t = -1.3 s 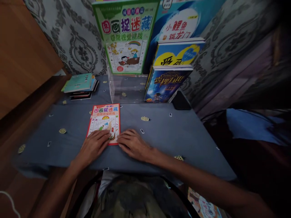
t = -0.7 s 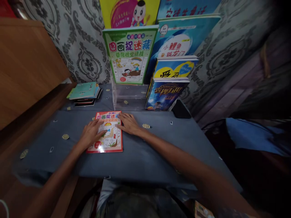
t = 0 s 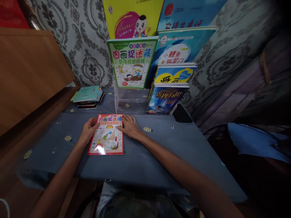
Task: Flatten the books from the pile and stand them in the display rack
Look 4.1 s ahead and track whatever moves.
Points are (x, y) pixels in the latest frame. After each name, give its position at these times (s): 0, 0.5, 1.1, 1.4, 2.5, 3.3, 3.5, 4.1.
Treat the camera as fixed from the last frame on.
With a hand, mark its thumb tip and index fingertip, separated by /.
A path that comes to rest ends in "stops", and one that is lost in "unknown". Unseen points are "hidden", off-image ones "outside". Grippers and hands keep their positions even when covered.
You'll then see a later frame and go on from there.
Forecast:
red-bordered picture puzzle book: (107, 134) (108, 133) (119, 127) (126, 116) (125, 113) (126, 114) (125, 114) (127, 101)
left hand: (100, 122)/(98, 119) (99, 125)/(98, 122) (107, 117)/(105, 115) (109, 104)/(111, 106) (115, 110)/(116, 108) (116, 113)/(114, 110) (115, 114)/(114, 113) (114, 101)/(112, 103)
right hand: (116, 126)/(120, 117) (119, 130)/(120, 120) (132, 125)/(130, 123) (140, 118)/(135, 113) (139, 120)/(136, 116) (139, 120)/(136, 116) (138, 120)/(136, 116) (139, 105)/(140, 106)

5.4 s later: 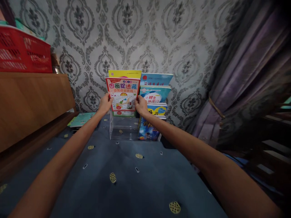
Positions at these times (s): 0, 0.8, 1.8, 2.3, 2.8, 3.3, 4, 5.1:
red-bordered picture puzzle book: (123, 95) (124, 102) stops
teal paperback book: (83, 119) (83, 119) (83, 119) (83, 119) (83, 119) (83, 119) (85, 119) (86, 126)
left hand: (112, 98)/(113, 95) (113, 104)/(111, 102) (113, 98)/(112, 102) (113, 101)/(113, 103) (113, 101)/(113, 103) (113, 104)/(113, 104) (94, 126)/(92, 121) (89, 134)/(93, 126)
right hand: (135, 100)/(133, 100) (133, 105)/(139, 93) (131, 111)/(130, 100) (130, 112)/(129, 103) (130, 113)/(129, 103) (130, 118)/(127, 108) (124, 157)/(120, 151) (124, 158)/(119, 155)

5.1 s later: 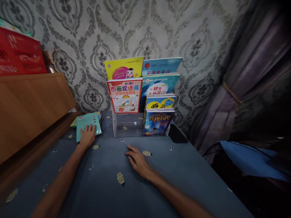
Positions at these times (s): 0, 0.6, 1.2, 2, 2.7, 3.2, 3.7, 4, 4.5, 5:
teal paperback book: (88, 126) (90, 135) (90, 138) (92, 147) (97, 160) (110, 162) (124, 165) (130, 160) (131, 160) (137, 161)
left hand: (92, 134)/(95, 125) (93, 148)/(98, 137) (91, 132)/(88, 128) (93, 139)/(90, 135) (98, 150)/(96, 142) (106, 155)/(104, 148) (121, 153)/(119, 145) (129, 151)/(126, 145) (131, 151)/(130, 144) (135, 151)/(134, 145)
right hand: (130, 157)/(125, 154) (129, 157)/(125, 154) (128, 158)/(124, 154) (128, 158)/(124, 154) (130, 157)/(125, 153) (130, 156)/(125, 151) (135, 153)/(130, 149) (137, 150)/(133, 146) (138, 150)/(134, 145) (143, 146)/(139, 141)

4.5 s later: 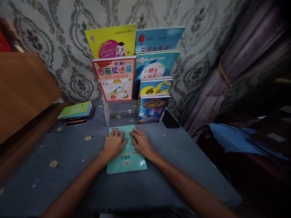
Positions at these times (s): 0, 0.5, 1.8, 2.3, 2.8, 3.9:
left hand: (125, 139)/(124, 133) (129, 139)/(128, 133) (120, 134)/(120, 134) (120, 134)/(121, 133) (122, 135)/(124, 130) (139, 136)/(144, 132)
right hand: (132, 138)/(128, 133) (137, 134)/(134, 129) (127, 136)/(124, 129) (137, 134)/(133, 128) (141, 127)/(137, 123) (142, 125)/(137, 125)

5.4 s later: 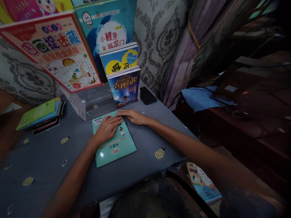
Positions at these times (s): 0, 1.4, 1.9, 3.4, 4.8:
left hand: (117, 125)/(124, 121) (120, 127)/(124, 121) (121, 129)/(124, 123) (124, 137)/(126, 127) (126, 142)/(129, 133)
right hand: (127, 117)/(115, 115) (129, 120)/(116, 115) (129, 122)/(117, 117) (131, 126)/(120, 122) (133, 131)/(121, 127)

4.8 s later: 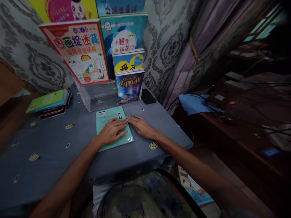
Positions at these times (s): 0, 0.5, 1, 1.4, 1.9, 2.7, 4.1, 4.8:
left hand: (126, 132)/(129, 126) (127, 135)/(130, 129) (128, 139)/(130, 132) (130, 147)/(132, 138) (132, 155)/(134, 146) (126, 157)/(130, 146) (100, 165)/(104, 150) (96, 162)/(103, 152)
right hand: (133, 124)/(123, 120) (133, 127)/(124, 123) (135, 130)/(125, 126) (138, 137)/(126, 132) (141, 145)/(129, 138) (137, 152)/(124, 142) (117, 150)/(101, 151) (111, 143)/(95, 147)

